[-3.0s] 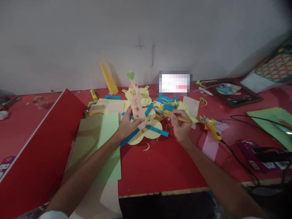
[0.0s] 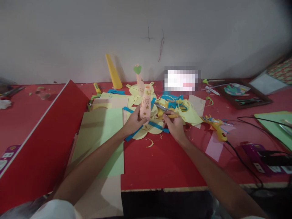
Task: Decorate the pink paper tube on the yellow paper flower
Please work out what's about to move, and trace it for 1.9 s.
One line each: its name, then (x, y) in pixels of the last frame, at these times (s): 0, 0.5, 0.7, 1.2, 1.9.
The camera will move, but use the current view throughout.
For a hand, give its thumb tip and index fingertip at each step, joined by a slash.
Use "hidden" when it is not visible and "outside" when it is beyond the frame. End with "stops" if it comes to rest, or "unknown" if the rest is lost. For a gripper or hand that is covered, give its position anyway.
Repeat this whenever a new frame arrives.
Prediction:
yellow pen: (171, 116) (166, 117) (166, 117) (165, 115) (164, 115)
right hand: (163, 114)/(163, 116) (159, 116)/(160, 118) (159, 117)/(159, 118) (157, 113)/(157, 113) (156, 114)/(154, 113)

